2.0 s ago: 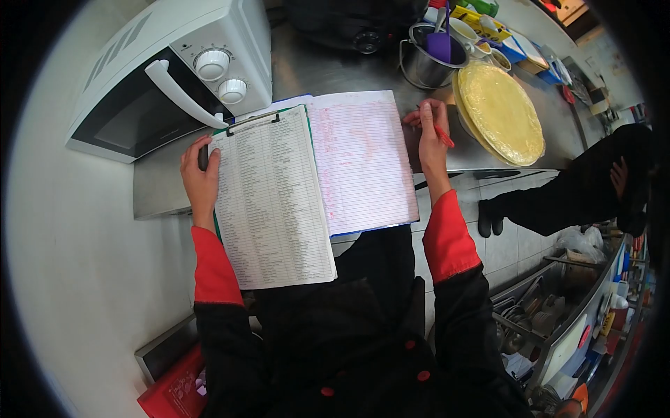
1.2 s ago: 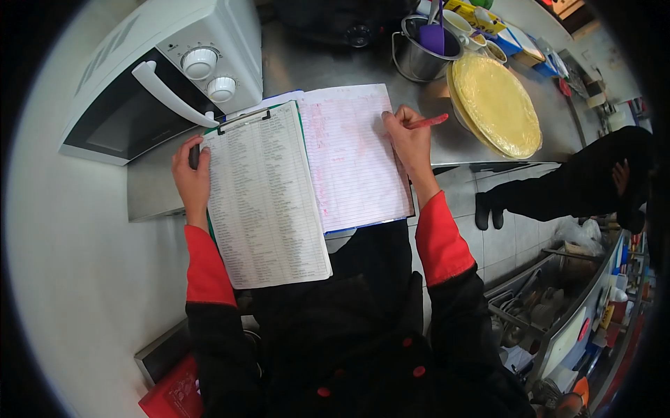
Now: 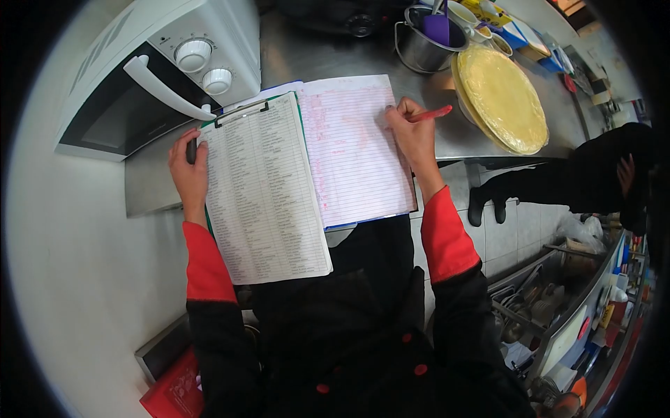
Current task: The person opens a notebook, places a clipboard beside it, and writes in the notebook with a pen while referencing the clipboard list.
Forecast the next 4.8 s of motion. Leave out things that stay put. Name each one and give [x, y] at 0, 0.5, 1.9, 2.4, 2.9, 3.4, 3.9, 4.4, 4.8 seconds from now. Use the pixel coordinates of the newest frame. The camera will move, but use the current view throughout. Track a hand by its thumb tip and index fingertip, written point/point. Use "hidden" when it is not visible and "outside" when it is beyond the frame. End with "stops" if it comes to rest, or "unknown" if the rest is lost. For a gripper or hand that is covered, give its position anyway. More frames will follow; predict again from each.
red pen: [425, 116] [424, 116] hidden hidden [403, 124] [402, 130] stops

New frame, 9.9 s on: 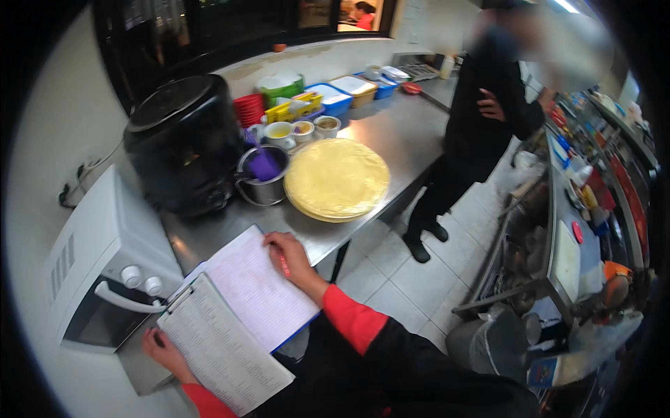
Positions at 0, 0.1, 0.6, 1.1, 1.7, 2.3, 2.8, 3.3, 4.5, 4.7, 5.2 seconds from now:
red pen: [283, 261] [282, 260] [283, 259] [282, 259] [336, 267] hidden hidden hidden [360, 345] [349, 319] hidden
right hand: [273, 250]/[267, 244] [272, 249]/[266, 243] [272, 248]/[266, 242] [271, 248]/[266, 242] [276, 236]/[266, 242] unknown

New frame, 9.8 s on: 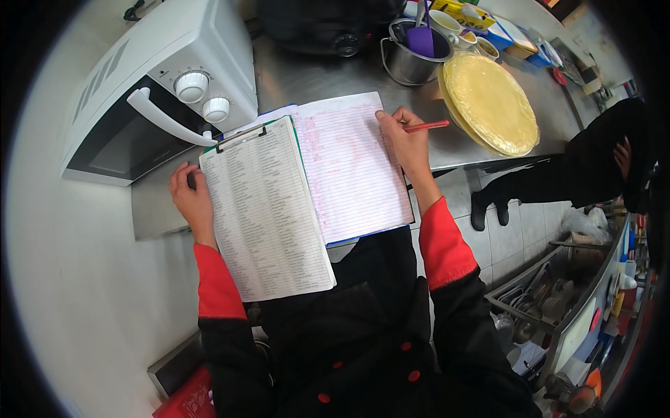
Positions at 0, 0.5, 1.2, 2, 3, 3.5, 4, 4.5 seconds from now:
right hand: [378, 116]/[389, 131] [401, 103]/[394, 116] [396, 106]/[388, 121] [394, 111]/[391, 114] stops

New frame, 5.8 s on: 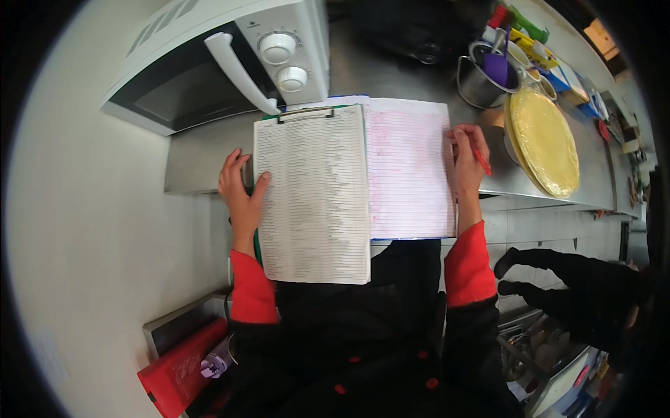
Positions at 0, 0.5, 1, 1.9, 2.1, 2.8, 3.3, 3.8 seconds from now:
small dark oblong device: [247, 175] [192, 169] [199, 155] [198, 160] [240, 171] hidden hidden hidden
left hand: [267, 174]/[248, 157] [201, 159]/[195, 155] [206, 148]/[198, 142] [207, 149]/[207, 146] [252, 162]/[251, 154] [422, 310]/[426, 286] [405, 278]/[385, 247] [404, 271]/[383, 247]

